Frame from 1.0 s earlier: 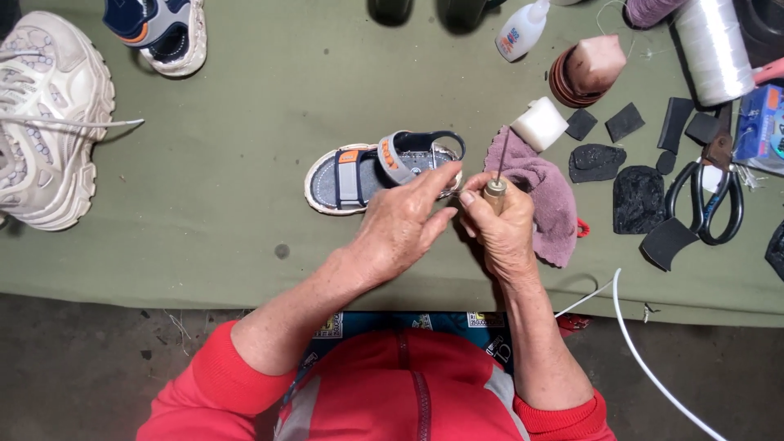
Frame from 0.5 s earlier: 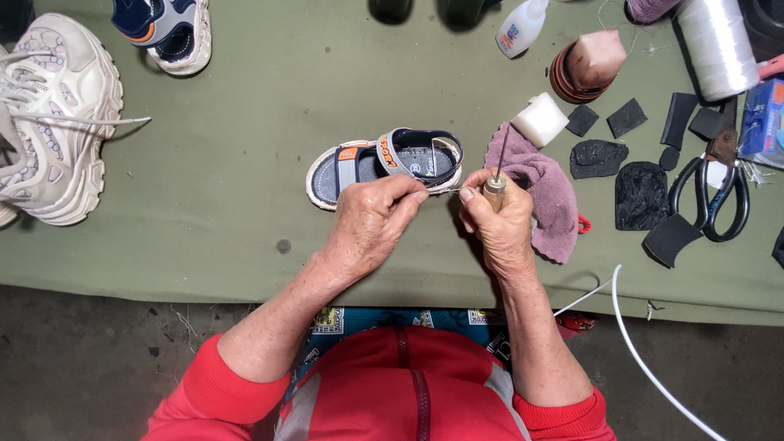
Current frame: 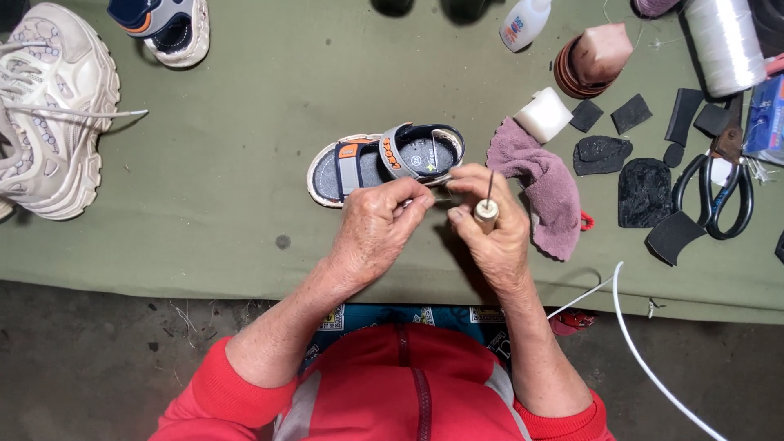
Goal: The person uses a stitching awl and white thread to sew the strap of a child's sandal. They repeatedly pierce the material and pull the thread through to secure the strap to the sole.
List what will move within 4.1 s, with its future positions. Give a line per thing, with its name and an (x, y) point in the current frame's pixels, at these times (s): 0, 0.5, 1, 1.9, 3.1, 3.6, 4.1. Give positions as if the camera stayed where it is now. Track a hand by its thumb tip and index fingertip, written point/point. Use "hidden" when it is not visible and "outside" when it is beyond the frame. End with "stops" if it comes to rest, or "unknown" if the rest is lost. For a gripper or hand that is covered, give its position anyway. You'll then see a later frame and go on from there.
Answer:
wooden-handled stitching awl: (486, 208) (505, 191) (605, 171) (535, 204) (482, 215) (524, 200) (534, 218)
white thread piece: (441, 185) (458, 189) (479, 157) (472, 209) (452, 220) (485, 197) (499, 197)
left hand: (426, 200)/(429, 205) (426, 199)/(431, 191) (411, 189)/(409, 179) (462, 212)/(457, 210) (433, 209)/(426, 227) (428, 187)/(413, 205) (414, 194)/(426, 180)
right hand: (448, 207)/(453, 182) (479, 195)/(482, 189) (550, 166)/(556, 176) (488, 208)/(492, 210) (462, 225)/(467, 218) (500, 195)/(510, 171) (517, 225)/(526, 203)

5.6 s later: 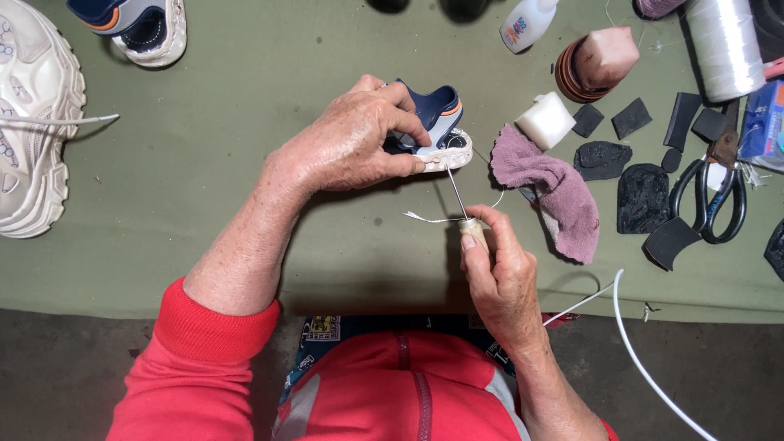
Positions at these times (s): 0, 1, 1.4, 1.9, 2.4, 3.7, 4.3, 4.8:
child's navy and gray sandal: (398, 132) (395, 132) (393, 143) stops
wooden-handled stitching awl: (468, 222) (465, 218) (464, 223) (454, 220) (451, 219) (453, 214) (458, 210) (458, 202)
left hand: (425, 168)/(429, 152) (426, 169)/(429, 152) (418, 181)/(418, 168) (417, 178)/(415, 165) (418, 183)/(416, 167) (417, 182)/(421, 163) (414, 178)/(422, 155) (427, 194)/(419, 187)
right hand: (471, 240)/(468, 214) (469, 235)/(465, 212) (469, 236)/(459, 218) (456, 233)/(457, 213) (451, 233)/(456, 214) (455, 226)/(455, 209) (450, 218)/(463, 209) (452, 213)/(463, 204)

